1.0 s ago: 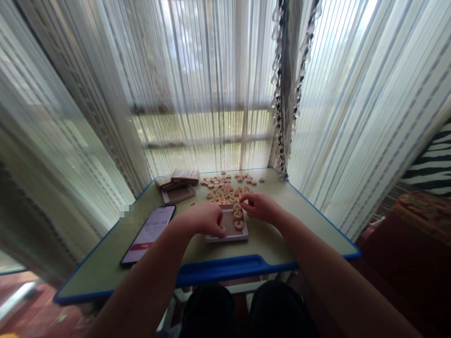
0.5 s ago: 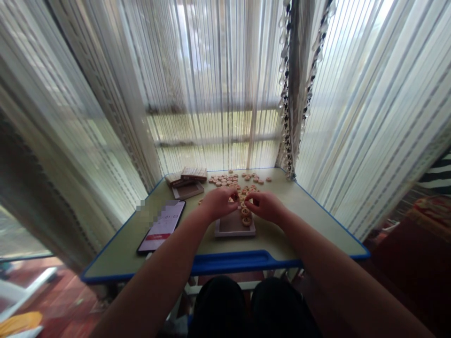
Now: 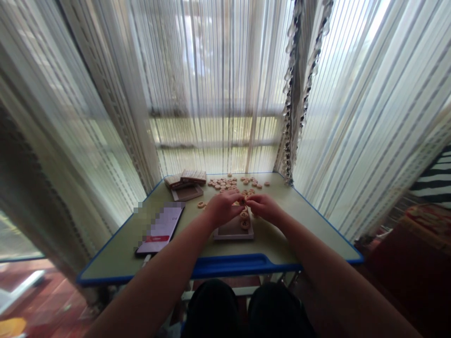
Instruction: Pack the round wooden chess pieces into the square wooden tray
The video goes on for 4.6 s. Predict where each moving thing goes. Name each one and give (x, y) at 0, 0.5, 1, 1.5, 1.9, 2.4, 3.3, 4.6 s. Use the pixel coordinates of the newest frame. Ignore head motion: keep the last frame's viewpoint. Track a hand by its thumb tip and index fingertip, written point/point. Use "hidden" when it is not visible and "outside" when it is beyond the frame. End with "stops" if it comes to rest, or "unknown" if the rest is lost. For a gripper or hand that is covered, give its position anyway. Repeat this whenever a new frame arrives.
round wooden chess piece: (245, 200) (256, 213) (258, 212) (258, 212) (258, 212) (258, 212) hidden hidden
left hand: (244, 207)/(246, 200) (230, 197)/(231, 197) (226, 195)/(227, 196) (223, 195)/(223, 197) (230, 202)/(229, 199) (232, 200)/(230, 199) (234, 206)/(238, 207) (234, 208)/(239, 211)
right hand: (246, 201)/(244, 207) (256, 206)/(261, 213) (261, 206)/(266, 212) (255, 196)/(257, 202) (255, 194)/(251, 191) (256, 202)/(251, 200) stops

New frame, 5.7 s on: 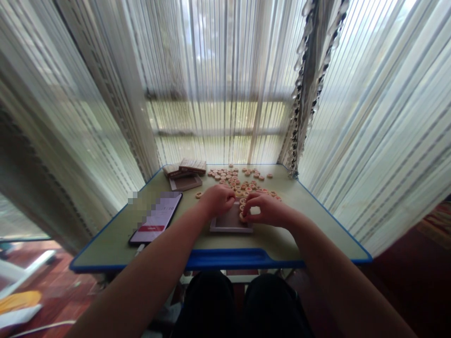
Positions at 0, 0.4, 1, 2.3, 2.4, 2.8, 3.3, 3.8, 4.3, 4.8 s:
left hand: (232, 198)/(234, 202) (232, 198)/(234, 203) (238, 205)/(238, 206) (229, 192)/(229, 194) (229, 192)/(229, 194) (229, 200)/(233, 197) (227, 195)/(228, 197) stops
right hand: (244, 219)/(244, 218) (244, 220)/(245, 217) (244, 219)/(244, 215) (259, 192)/(255, 190) (258, 193)/(255, 191) (255, 195)/(255, 192) (233, 214)/(237, 208) (233, 211)/(234, 210) (239, 218)/(232, 221) (239, 219)/(235, 225)

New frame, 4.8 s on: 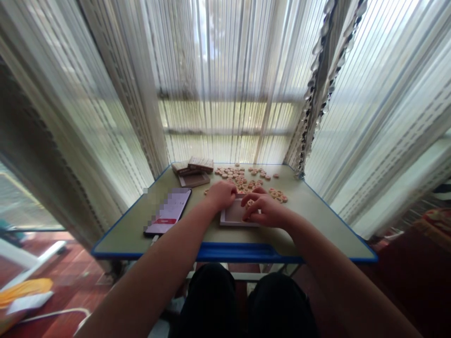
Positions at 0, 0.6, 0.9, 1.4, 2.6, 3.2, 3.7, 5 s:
round wooden chess piece: (246, 217) (250, 216) (255, 219) stops
left hand: (235, 194)/(236, 196) (234, 194)/(236, 195) (235, 196)/(237, 193) (245, 213)/(245, 182) (248, 207)/(249, 189) (246, 206)/(248, 195) (246, 206)/(247, 195) (237, 180)/(237, 188)
right hand: (248, 216)/(243, 222) (252, 213)/(250, 221) (257, 202)/(252, 207) (261, 194)/(256, 195) (257, 201)/(251, 202) (259, 199)/(254, 199) (262, 195)/(257, 196) (258, 188)/(258, 182)

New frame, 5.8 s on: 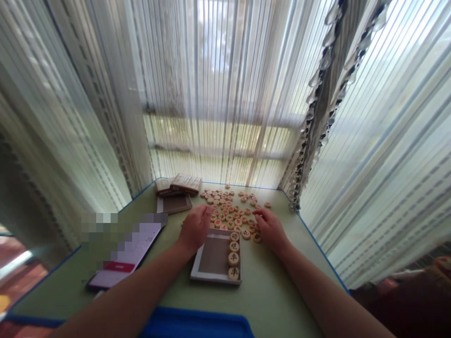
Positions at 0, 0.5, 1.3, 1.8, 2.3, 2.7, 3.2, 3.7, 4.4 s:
left hand: (210, 208)/(212, 216) (207, 207)/(211, 216) (206, 219)/(205, 192) (207, 227)/(195, 194) (197, 218)/(172, 194) (211, 204)/(190, 183) (221, 211)/(216, 219) (223, 212)/(215, 225) (224, 212)/(215, 222)
right hand: (257, 216)/(252, 216) (253, 224)/(248, 223) (265, 212)/(264, 210) (293, 210)/(292, 207) (272, 215)/(272, 210) (246, 231)/(246, 225) (244, 235)/(245, 231) (251, 228)/(249, 223) (243, 232)/(243, 224)

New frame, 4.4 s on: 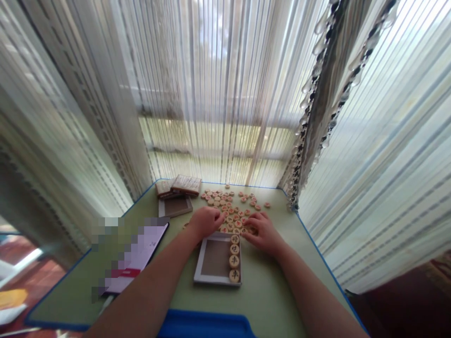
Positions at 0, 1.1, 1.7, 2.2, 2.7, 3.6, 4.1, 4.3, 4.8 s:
left hand: (224, 213)/(216, 223) (225, 240)/(224, 231) (228, 234)/(226, 230) (204, 200)/(211, 197) (219, 200)/(221, 202) (214, 201)/(216, 205) (200, 187)/(201, 195) (212, 196)/(211, 207) (215, 210)/(208, 214)
right hand: (243, 232)/(243, 225) (244, 234)/(246, 227) (248, 228)/(248, 223) (262, 214)/(258, 212) (257, 218)/(256, 219) (256, 223)/(267, 232) (243, 226)/(239, 220) (249, 219)/(246, 218) (251, 218)/(248, 218)

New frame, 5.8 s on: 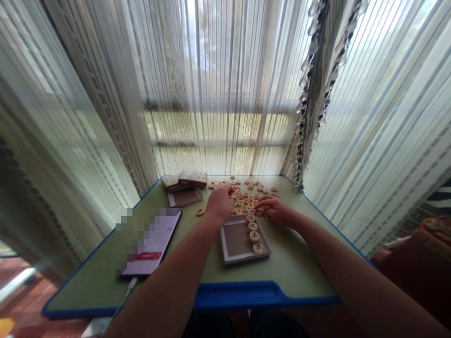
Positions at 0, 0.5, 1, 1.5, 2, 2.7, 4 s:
round wooden chess piece: (231, 192) (252, 202) (265, 197) (258, 214) (250, 238) (248, 242) hidden
left hand: (231, 198)/(234, 195) (251, 206)/(252, 202) (239, 212)/(235, 210) (233, 224)/(238, 220) (237, 213)/(243, 215) (237, 215)/(242, 216) (242, 220)/(240, 221)
right hand: (266, 210)/(254, 211) (253, 211)/(253, 204) (267, 199)/(268, 198) (262, 219)/(258, 215) (259, 245)/(256, 238) (254, 249)/(251, 242) (250, 247)/(245, 251)

